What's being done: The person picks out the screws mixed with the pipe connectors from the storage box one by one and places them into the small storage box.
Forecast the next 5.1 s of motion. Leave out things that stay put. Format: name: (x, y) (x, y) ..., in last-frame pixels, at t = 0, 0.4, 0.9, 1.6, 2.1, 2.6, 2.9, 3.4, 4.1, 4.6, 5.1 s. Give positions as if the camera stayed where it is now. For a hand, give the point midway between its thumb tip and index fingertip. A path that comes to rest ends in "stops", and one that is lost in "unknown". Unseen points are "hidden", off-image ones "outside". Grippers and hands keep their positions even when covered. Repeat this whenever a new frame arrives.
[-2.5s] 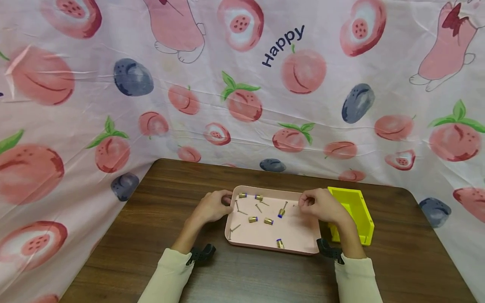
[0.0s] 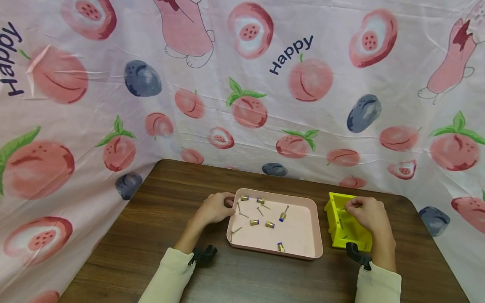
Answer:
small metal screw: (286, 209) (286, 209) (286, 209) (286, 209) (286, 209) (286, 209) (287, 209) (288, 214) (288, 213) (291, 208) (295, 204)
right hand: (339, 206) (342, 206) (333, 200) (303, 199) (286, 197) (279, 205) (279, 207) (282, 212) (284, 212) (287, 211) (290, 209)

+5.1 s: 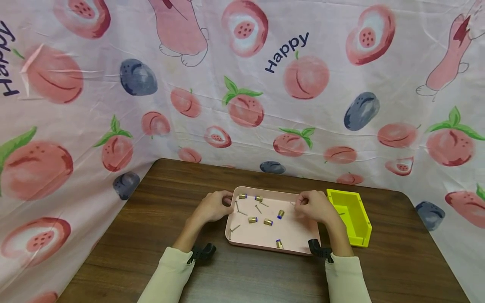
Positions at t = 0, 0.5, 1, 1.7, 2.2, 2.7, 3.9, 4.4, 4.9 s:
small metal screw: (293, 203) (298, 203) (306, 200) (322, 195) (335, 200) (340, 205) (341, 207) hidden hidden
right hand: (288, 207) (292, 205) (299, 200) (317, 199) (329, 201) (336, 203) (337, 201) (336, 198) (328, 194)

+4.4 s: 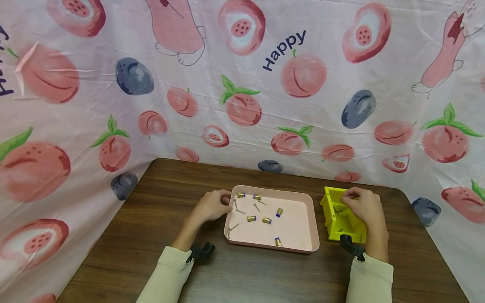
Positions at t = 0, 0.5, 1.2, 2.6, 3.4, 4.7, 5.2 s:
right hand: (335, 197) (327, 193) (309, 191) (268, 192) (255, 200) (257, 205) (260, 203)

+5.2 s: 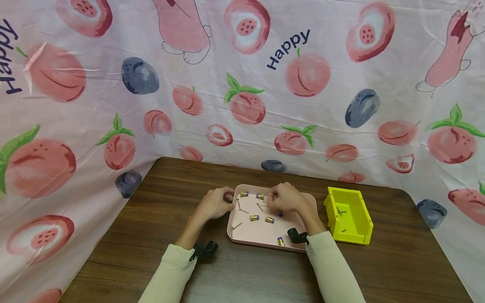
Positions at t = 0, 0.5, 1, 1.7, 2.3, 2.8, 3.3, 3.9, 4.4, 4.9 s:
small metal screw: (266, 202) (272, 201) (280, 201) (290, 202) (303, 200) (318, 198) (335, 200) (344, 205) stops
right hand: (263, 202) (269, 202) (277, 203) (286, 204) (298, 202) (313, 200) (328, 200) (339, 202) stops

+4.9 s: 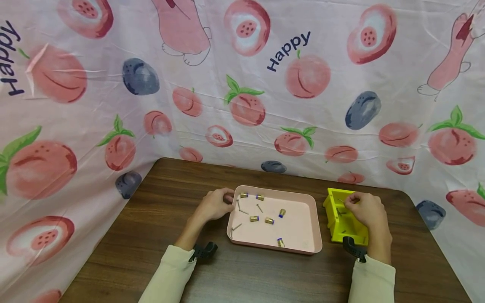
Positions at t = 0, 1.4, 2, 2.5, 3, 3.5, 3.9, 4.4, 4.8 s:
right hand: (338, 203) (335, 199) (321, 192) (304, 192) (290, 193) (271, 193) (258, 197) (254, 205) (253, 209)

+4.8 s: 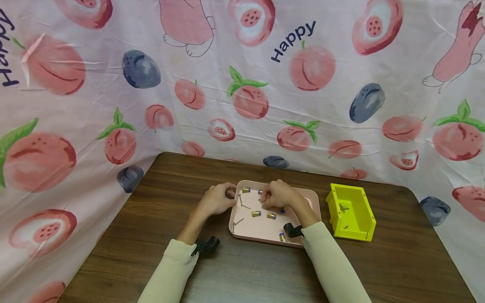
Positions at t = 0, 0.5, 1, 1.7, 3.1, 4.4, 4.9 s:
small metal screw: (262, 203) (259, 206) (260, 206) (265, 204) (286, 199) (316, 194) (329, 195)
right hand: (255, 204) (256, 205) (258, 204) (263, 203) (283, 201) (312, 197) (325, 197)

